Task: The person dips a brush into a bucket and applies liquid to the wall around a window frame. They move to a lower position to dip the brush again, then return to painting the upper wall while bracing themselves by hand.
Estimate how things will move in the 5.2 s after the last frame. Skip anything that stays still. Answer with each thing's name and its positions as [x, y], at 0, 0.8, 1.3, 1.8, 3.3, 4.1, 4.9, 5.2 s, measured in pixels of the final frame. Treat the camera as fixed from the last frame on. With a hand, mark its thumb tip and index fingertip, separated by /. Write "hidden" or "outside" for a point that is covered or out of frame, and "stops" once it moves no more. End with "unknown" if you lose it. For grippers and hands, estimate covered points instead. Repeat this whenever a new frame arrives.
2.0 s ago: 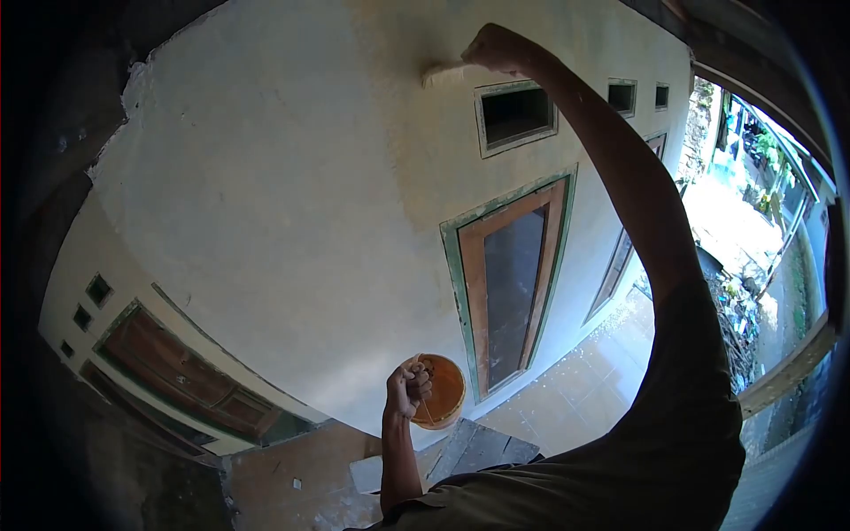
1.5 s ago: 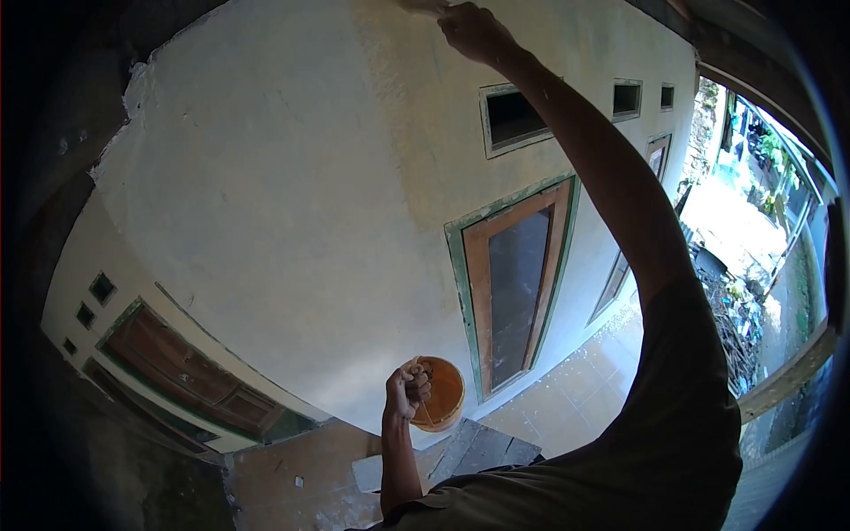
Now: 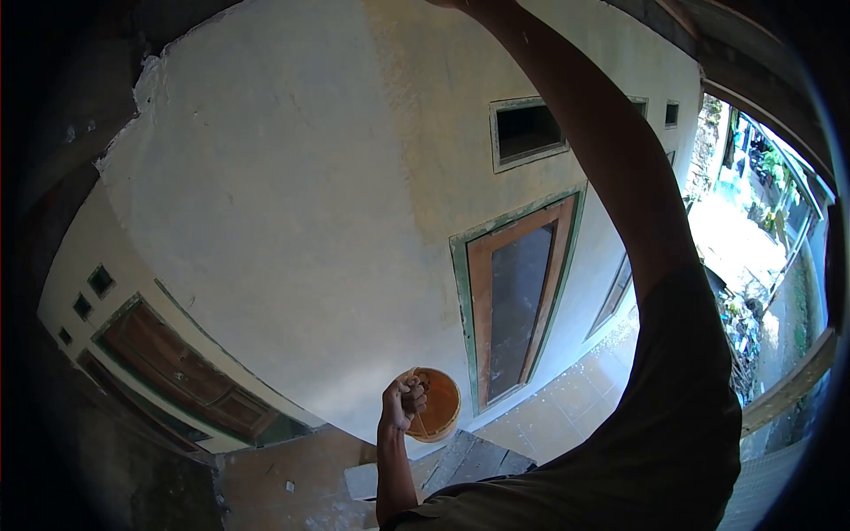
wide paint brush: hidden [457, 263] [415, 127] hidden [469, 392] [459, 380] [468, 393] [472, 405]
right hand: outside [479, 279]/[476, 272] [435, 112]/[438, 105] unknown

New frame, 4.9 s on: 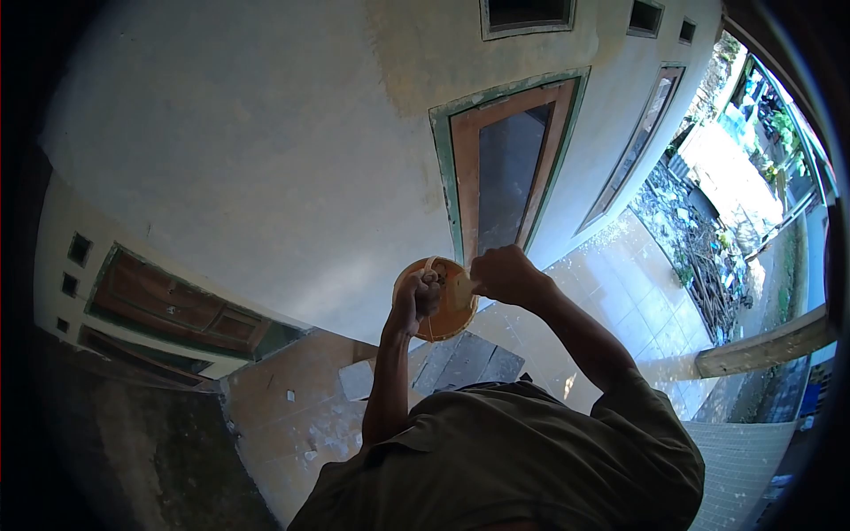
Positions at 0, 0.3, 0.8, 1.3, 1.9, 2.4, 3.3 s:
orange paint bucket: [440, 301] [436, 303] [432, 306] [428, 299] [430, 300] [429, 299] [398, 294]
wide paint brush: [462, 288] [467, 301] [463, 307] [460, 302] [463, 304] [460, 304] [436, 189]
left hand: [425, 281]/[422, 285] [420, 282]/[420, 287] [419, 287]/[417, 291] [414, 280]/[412, 286] [413, 279]/[413, 283] [409, 274]/[410, 281] [373, 278]/[378, 277]
right hand: [479, 293]/[485, 280] [489, 309]/[488, 302] [487, 316]/[483, 308] [488, 314]/[482, 307] [490, 314]/[483, 306] [490, 315]/[481, 307] [473, 221]/[475, 195]

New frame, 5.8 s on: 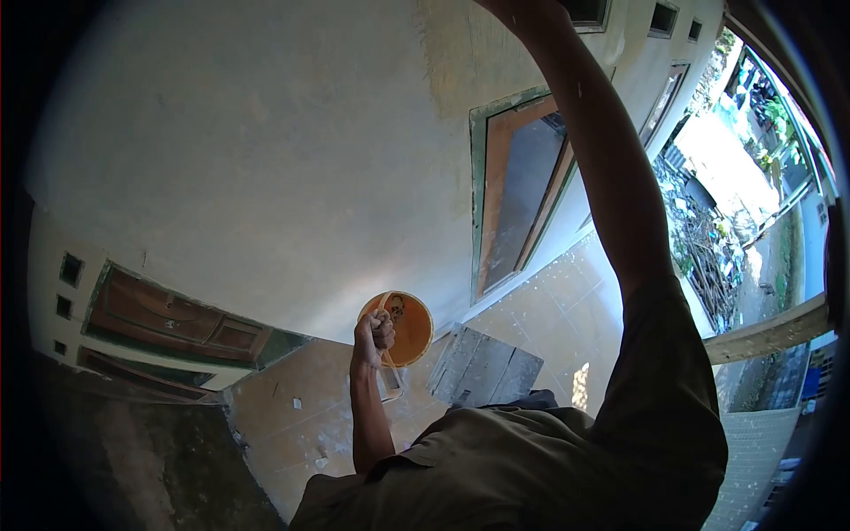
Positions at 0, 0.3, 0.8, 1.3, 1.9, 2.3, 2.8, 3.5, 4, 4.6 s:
orange paint bucket: [400, 329] [394, 330] [406, 315] [423, 329] [420, 334] [431, 332] [434, 329] stops
wide paint brush: hidden [437, 11] [448, 99] [470, 189] [457, 150] outside [457, 99] [464, 197] [451, 46] [459, 134]
left hand: [378, 318]/[374, 325] [369, 316]/[374, 318] [378, 302]/[382, 304] [394, 312]/[399, 316] [394, 316]/[399, 321] [402, 309]/[407, 314] stops
right hand: outside [454, 40]/[452, 24] [470, 149]/[467, 125] [490, 212]/[492, 209] [482, 155]/[486, 149] outside unknown

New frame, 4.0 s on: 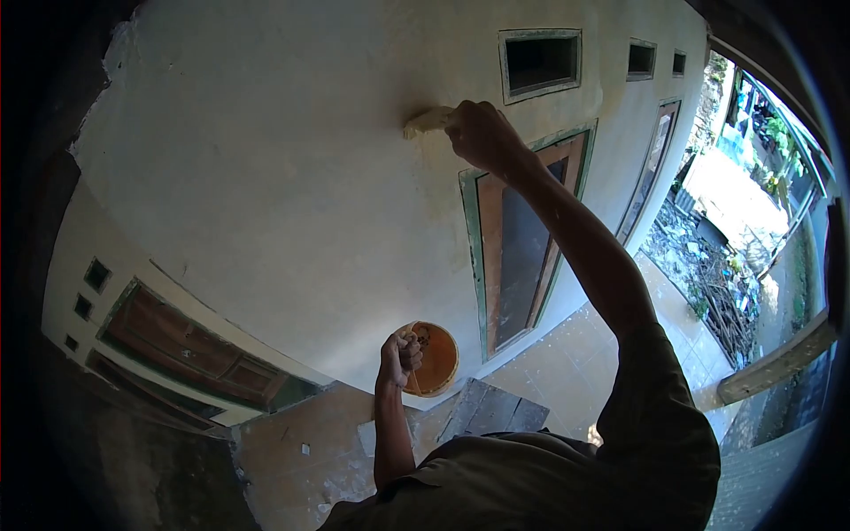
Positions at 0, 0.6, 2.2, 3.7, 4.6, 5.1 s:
orange paint bucket: [426, 358] [429, 359] [425, 362] [427, 353] [440, 304] [443, 327]
wide paint brush: [430, 121] [449, 192] hidden hidden [441, 134] [422, 63]
left hand: [403, 339]/[409, 342] [406, 341]/[406, 347] [402, 346]/[404, 351] [405, 336]/[404, 341] [418, 287]/[425, 284] [424, 303]/[427, 301]
right hand: [455, 128]/[455, 121] [460, 228]/[460, 219] outside outside [463, 165]/[456, 149] outside

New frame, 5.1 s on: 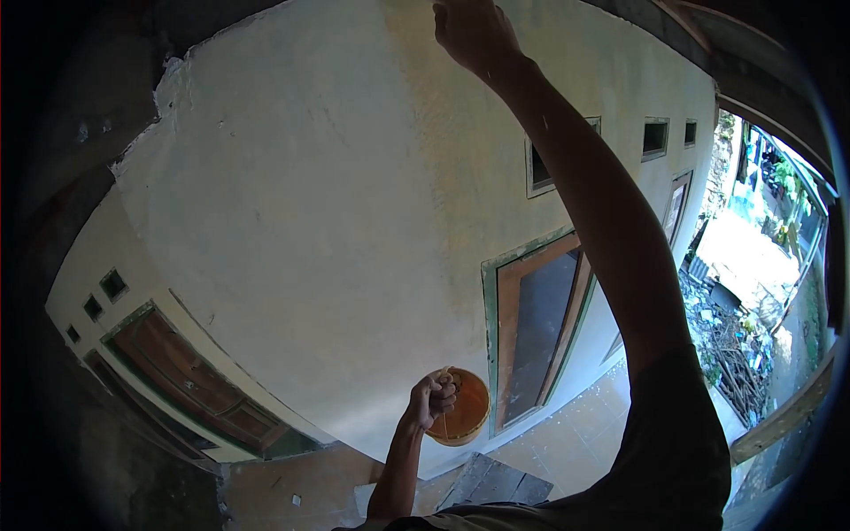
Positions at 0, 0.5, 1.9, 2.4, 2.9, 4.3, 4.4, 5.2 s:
orange paint bucket: [456, 406] [451, 402] [441, 423] [444, 424] [445, 424] [451, 419] stops
wide paint brush: [454, 161] [436, 83] [442, 113] [463, 152] [483, 191] hidden hidden [530, 255]
left hand: [439, 383]/[442, 382] [437, 385]/[440, 385] [424, 397]/[431, 402] [425, 405]/[431, 406] [429, 407]/[426, 411] unknown
right hand: [439, 15]/[444, 12] [455, 120]/[453, 102] [465, 101]/[455, 89] [460, 21]/[470, 13] [503, 228]/[499, 211] unknown

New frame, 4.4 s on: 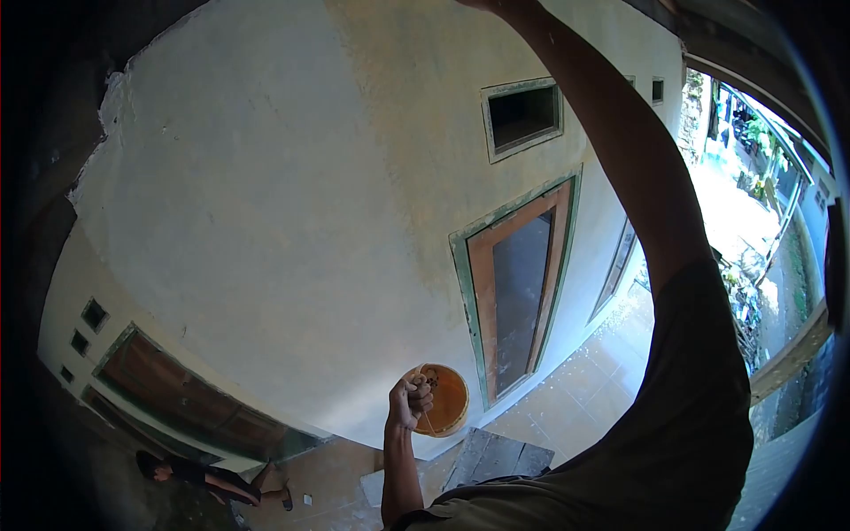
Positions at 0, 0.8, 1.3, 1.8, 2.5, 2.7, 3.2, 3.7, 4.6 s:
orange paint bucket: [438, 400] [440, 406] [434, 405] [439, 404] [436, 407] [437, 409] [430, 410] [442, 413] [460, 416]
wide paint brush: hidden [499, 222] [469, 67] [485, 152] [498, 264] [467, 255] [407, 138] [464, 270] [512, 393]
right hand: outside [523, 230]/[519, 219] [494, 62]/[485, 48] outside [520, 257]/[514, 252] [491, 258]/[485, 249] [434, 126]/[423, 116] unknown

